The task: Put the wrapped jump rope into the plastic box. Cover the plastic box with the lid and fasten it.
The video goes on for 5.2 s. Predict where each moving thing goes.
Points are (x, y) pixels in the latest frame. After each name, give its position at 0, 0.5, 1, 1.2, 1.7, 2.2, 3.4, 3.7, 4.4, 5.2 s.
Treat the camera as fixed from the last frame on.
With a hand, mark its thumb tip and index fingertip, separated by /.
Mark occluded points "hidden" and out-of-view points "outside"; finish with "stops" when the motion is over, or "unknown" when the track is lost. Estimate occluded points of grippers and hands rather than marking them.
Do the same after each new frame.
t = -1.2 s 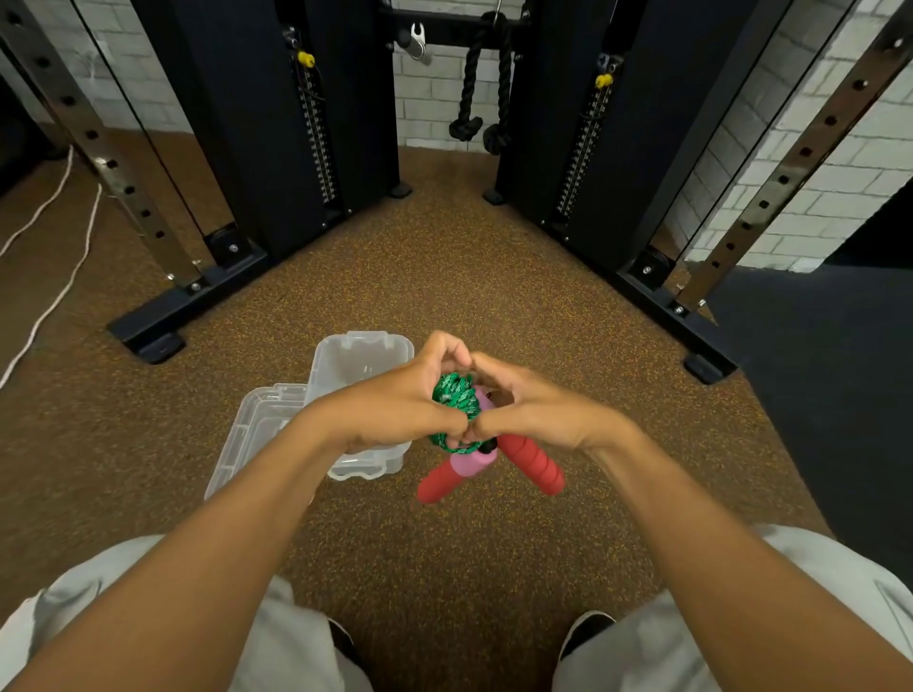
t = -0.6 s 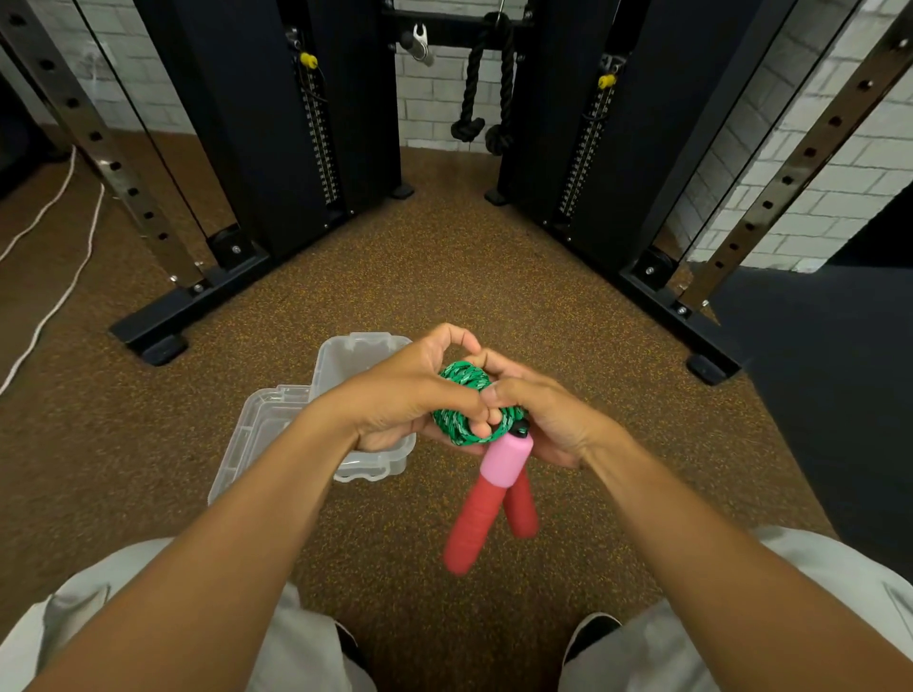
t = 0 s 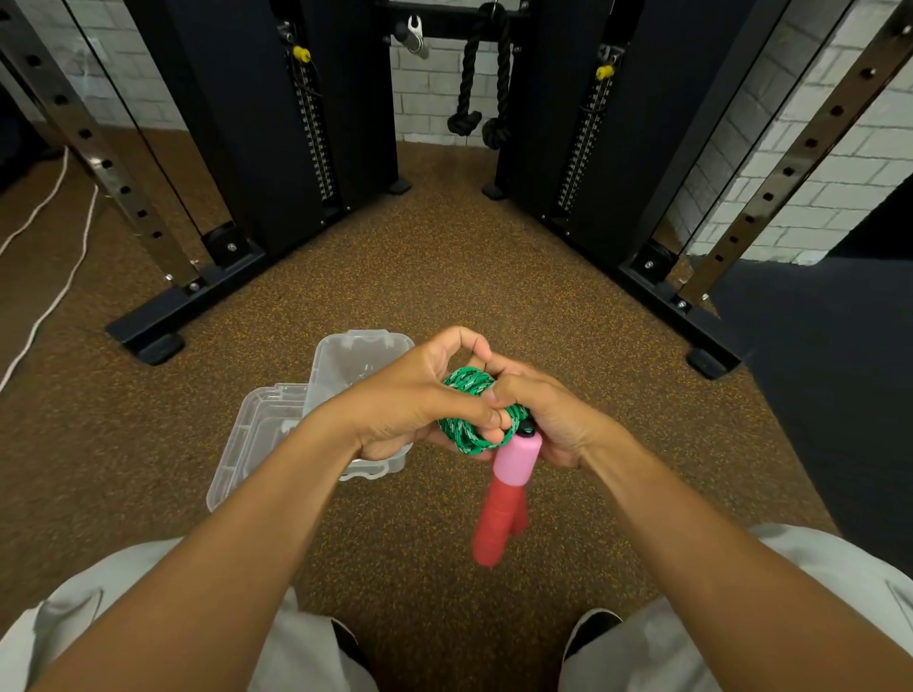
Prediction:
green jump rope with red and pink handles: (499, 457) (509, 472) (504, 458) (496, 434) (470, 398) (396, 365) (359, 410) (354, 416) (347, 412) (347, 412)
left hand: (498, 432)/(494, 367) (477, 435)/(475, 364) (474, 439)/(474, 365) (477, 420)/(474, 340) (476, 369)/(446, 311) (418, 392)/(415, 378) (377, 410)/(358, 412) (366, 415)/(351, 406) (281, 420)/(286, 406) (227, 473)/(225, 468)
right hand: (483, 405)/(459, 383) (475, 412)/(452, 389) (474, 412)/(451, 399) (469, 390)/(449, 372) (469, 336)/(461, 312) (411, 298)/(418, 287) (360, 372)/(375, 365) (352, 377)/(364, 374) (287, 369)/(279, 364) (263, 487)/(282, 453)

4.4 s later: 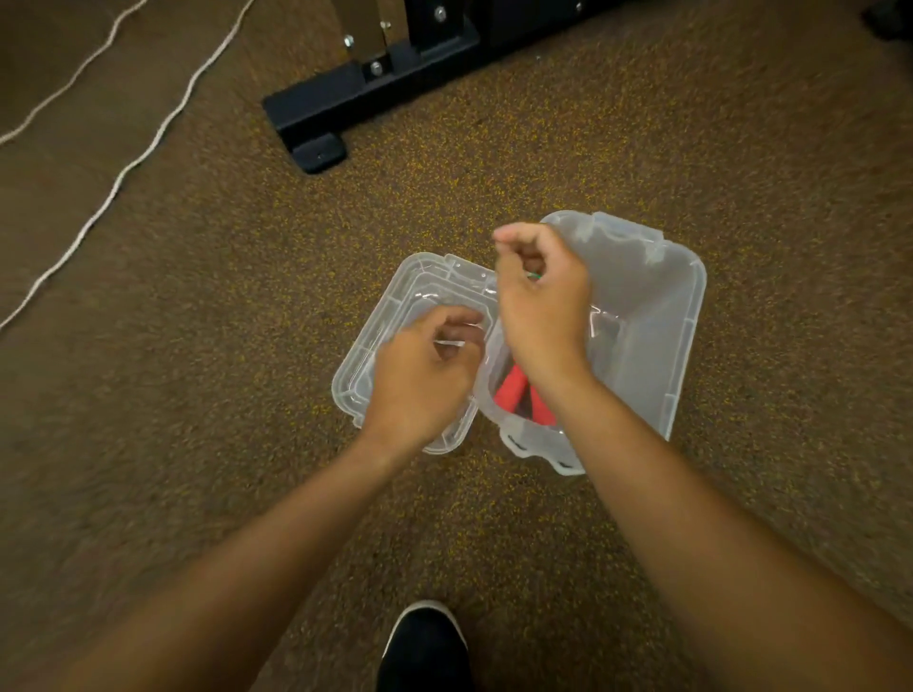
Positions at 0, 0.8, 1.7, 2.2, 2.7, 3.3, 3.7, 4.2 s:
clear plastic lid with white handle: (421, 350) (430, 348) (477, 301) (586, 324) (594, 339) (587, 340) (572, 342) (568, 343)
left hand: (474, 343)/(488, 321) (365, 361)/(364, 350) (405, 344)/(402, 308) (472, 343)/(468, 319) (505, 373)/(498, 330) (496, 365)/(497, 329) (601, 259)/(610, 201) (604, 276)/(598, 193)
right hand: (507, 255)/(495, 241) (405, 401)/(438, 361) (479, 301)/(463, 301) (654, 325)/(657, 325) (680, 350)/(706, 330) (666, 353)/(691, 341) (638, 219)/(659, 241) (638, 237)/(666, 222)

